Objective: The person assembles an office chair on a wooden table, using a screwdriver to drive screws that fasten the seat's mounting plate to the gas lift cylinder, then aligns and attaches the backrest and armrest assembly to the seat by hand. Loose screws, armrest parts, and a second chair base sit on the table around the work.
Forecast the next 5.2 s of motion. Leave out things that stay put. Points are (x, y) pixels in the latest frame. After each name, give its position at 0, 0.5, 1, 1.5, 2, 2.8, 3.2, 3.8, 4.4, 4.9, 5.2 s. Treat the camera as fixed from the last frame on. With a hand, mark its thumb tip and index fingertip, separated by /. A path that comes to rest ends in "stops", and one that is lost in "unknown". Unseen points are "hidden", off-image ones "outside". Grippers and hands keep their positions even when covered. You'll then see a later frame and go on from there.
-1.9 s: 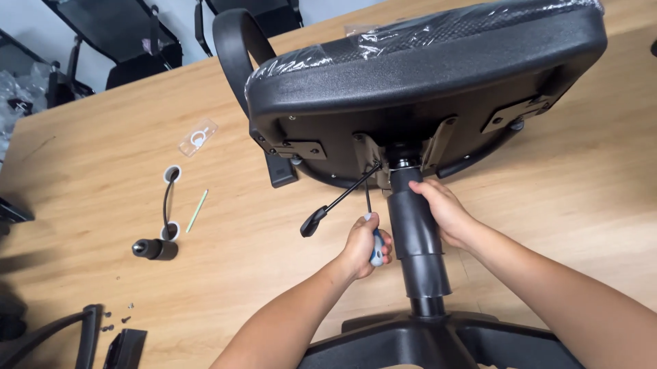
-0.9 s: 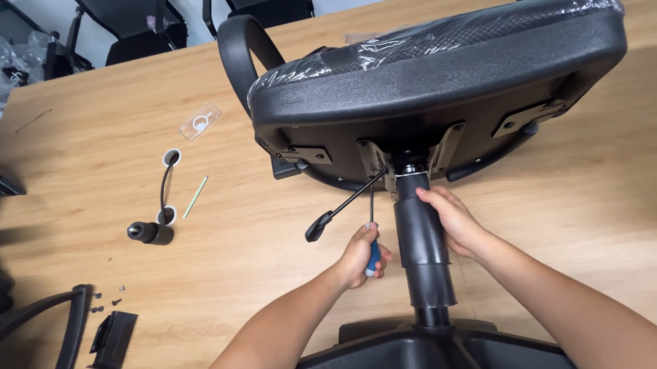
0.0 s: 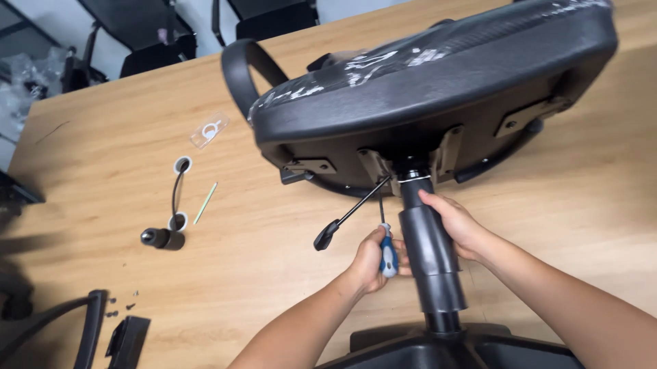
left hand: (381, 226)/(393, 235) (383, 227)/(390, 238) (381, 233)/(371, 236) (378, 230)/(391, 242) (382, 232)/(384, 238) (386, 218)/(397, 225) (387, 224)/(392, 230) (388, 222)/(392, 227) (393, 231)/(379, 234) (389, 230)/(382, 233) (380, 223)/(390, 222)
right hand: (423, 191)/(409, 208) (510, 107)/(551, 54) (508, 108)/(547, 45) (497, 114)/(546, 54) (506, 112)/(560, 51) (406, 257)/(413, 255) (367, 279)/(389, 260) (370, 261)/(371, 257) (369, 255)/(376, 253) (357, 250)/(366, 255) (361, 251)/(364, 250)

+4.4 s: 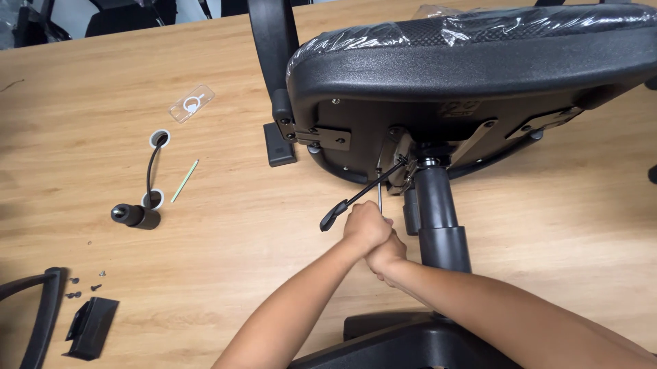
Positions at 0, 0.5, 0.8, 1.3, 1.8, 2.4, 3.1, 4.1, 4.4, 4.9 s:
left hand: (391, 222)/(376, 224) (386, 221)/(379, 225) (379, 214)/(388, 214) (383, 213)/(373, 213) (377, 205)/(381, 209) (378, 231)/(394, 237) (387, 250)/(393, 247) (375, 224)/(391, 233) (388, 221)/(393, 229) (380, 228)/(397, 230)
right hand: (368, 246)/(374, 243) (355, 240)/(363, 246) (360, 241)/(362, 241) (354, 240)/(355, 243) (360, 240)/(362, 242) (368, 247)/(382, 233) (393, 260)/(375, 229) (422, 205)/(431, 195) (431, 195)/(419, 207) (425, 199)/(417, 205)

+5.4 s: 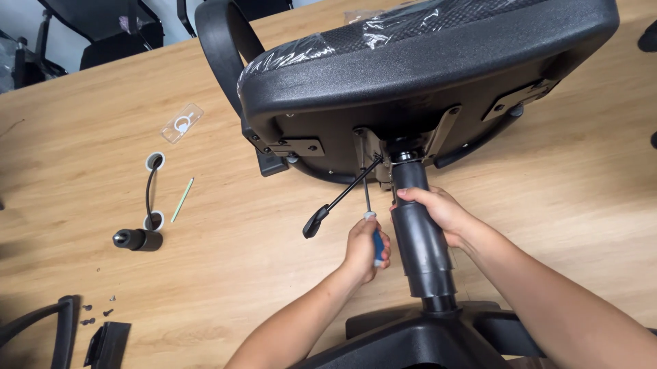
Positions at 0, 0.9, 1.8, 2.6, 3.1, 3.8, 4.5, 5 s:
left hand: (372, 217)/(378, 227) (372, 220)/(368, 229) (371, 216)/(379, 227) (359, 218)/(381, 226) (372, 215)/(384, 227) (371, 210)/(390, 213) (370, 219)/(384, 225) (384, 219)/(380, 228)

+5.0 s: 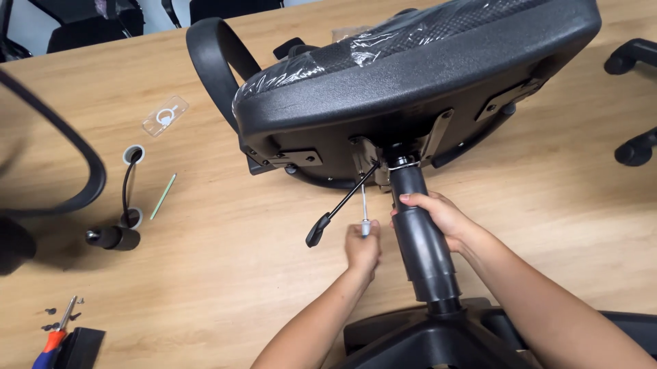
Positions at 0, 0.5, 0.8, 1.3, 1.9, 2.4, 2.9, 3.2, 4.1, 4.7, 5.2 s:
black office chair: (402, 149) (406, 148) (405, 150) (402, 152) (400, 152) (400, 152) (400, 152) (400, 152) (399, 143) (403, 137) (389, 140)
blue-handled screwdriver: (365, 225) (359, 224) (372, 227) (302, 245) (299, 260) stops
black plastic cover: (260, 166) (260, 166) (260, 166) (260, 166) (260, 166) (251, 165) (252, 185) (234, 209) (463, 210) (532, 213) (500, 180)
left hand: (375, 221)/(371, 230) (362, 222)/(360, 227) (378, 225)/(376, 235) (309, 243)/(301, 255) (279, 200)/(264, 199) (287, 184)/(265, 160) (262, 193)/(242, 192) (256, 221)/(227, 197) (439, 209)/(384, 163) (451, 182)/(395, 177) (439, 176)/(421, 178)
right hand: (403, 197)/(397, 205) (406, 196)/(400, 205) (406, 196)/(398, 209) (402, 198)/(398, 205) (356, 195)/(361, 169) (295, 195)/(281, 157) (297, 211)/(279, 176) (290, 230)/(266, 184) (450, 213)/(469, 154) (515, 207)/(519, 166) (485, 177)/(472, 137)

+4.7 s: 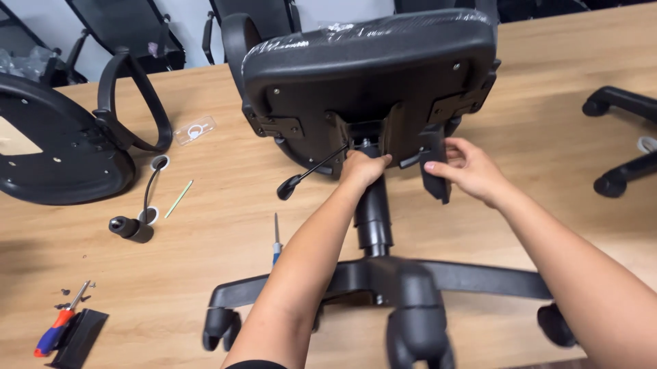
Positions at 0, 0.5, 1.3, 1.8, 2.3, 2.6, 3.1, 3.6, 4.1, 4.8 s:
black office chair: (364, 133) (354, 136) (354, 141) (349, 145) (357, 135) (350, 128) (347, 133) (329, 142) (307, 143) (302, 152)
black plastic cover: (435, 166) (409, 149) (424, 159) (451, 159) (474, 141) (478, 112) (466, 80) (418, 75) (407, 95) (376, 99)
left hand: (389, 157)/(351, 157) (383, 155)/(372, 160) (374, 159)/(365, 161) (369, 159)/(362, 160) (356, 93)/(342, 92) (366, 81)/(367, 13) (306, 83)/(288, 31) (255, 121)/(227, 88) (226, 154)/(193, 135) (343, 91)/(355, 57)
right hand: (428, 167)/(439, 143) (411, 149)/(408, 124) (421, 158)/(425, 135) (458, 147)/(449, 145) (491, 118)/(465, 113) (496, 90)/(468, 94) (486, 56)/(456, 56) (436, 51)/(412, 37) (416, 75)/(399, 83) (383, 77)/(369, 80)

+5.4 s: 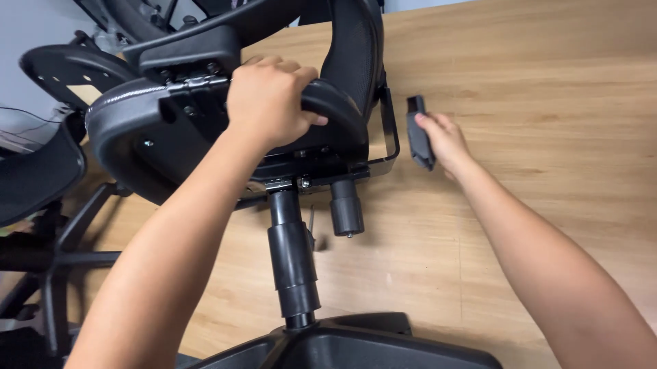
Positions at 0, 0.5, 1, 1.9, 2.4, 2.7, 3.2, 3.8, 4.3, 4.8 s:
black office chair: (281, 169) (281, 162) (283, 151) (279, 157) (275, 156) (275, 156) (276, 158) (275, 162) (274, 161) (276, 156)
black plastic cover: (420, 133) (394, 107) (390, 89) (388, 83) (380, 82) (380, 84) (377, 78) (371, 74) (375, 60) (372, 69)
left hand: (324, 123)/(310, 83) (311, 131)/(298, 90) (310, 134)/(303, 89) (303, 140)/(294, 93) (303, 139)/(294, 94) (301, 141)/(293, 97) (294, 139)/(280, 95) (286, 142)/(271, 98) stops
right hand: (420, 114)/(419, 115) (395, 89)/(395, 91) (390, 70)/(391, 76) (388, 63)/(388, 68) (378, 61)/(377, 69) (380, 68)/(372, 74) (366, 74)/(375, 58) (358, 68)/(362, 54) (351, 58)/(357, 46) (355, 62)/(353, 63)

